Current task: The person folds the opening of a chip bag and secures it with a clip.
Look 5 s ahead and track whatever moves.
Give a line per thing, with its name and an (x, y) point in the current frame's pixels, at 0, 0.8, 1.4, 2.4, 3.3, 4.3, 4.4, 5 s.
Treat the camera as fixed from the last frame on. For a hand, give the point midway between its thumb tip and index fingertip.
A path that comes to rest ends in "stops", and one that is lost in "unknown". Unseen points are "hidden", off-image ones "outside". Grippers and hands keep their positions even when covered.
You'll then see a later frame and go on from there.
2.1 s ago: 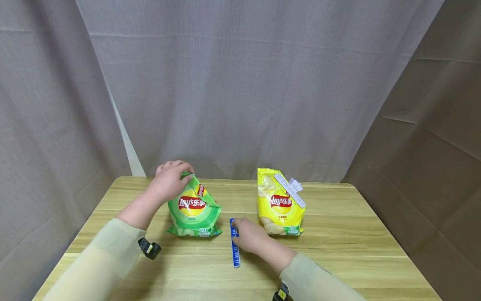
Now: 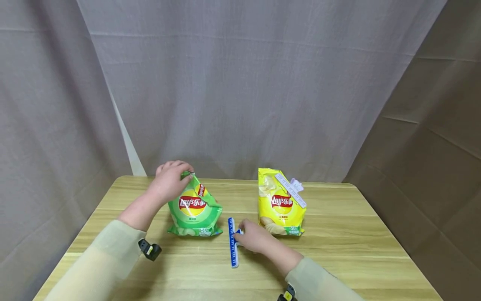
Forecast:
blue bag clip: (234, 242) (232, 243) (232, 243) (233, 241) (232, 218) (229, 210) (229, 209) (226, 207)
right hand: (244, 231) (243, 235) (244, 237) (244, 234) (246, 212) (244, 206) stops

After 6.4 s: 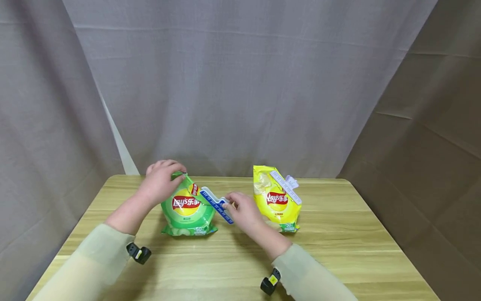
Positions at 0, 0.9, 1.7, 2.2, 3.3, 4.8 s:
blue bag clip: hidden (213, 203) (209, 201) (206, 199) (203, 195) (201, 195)

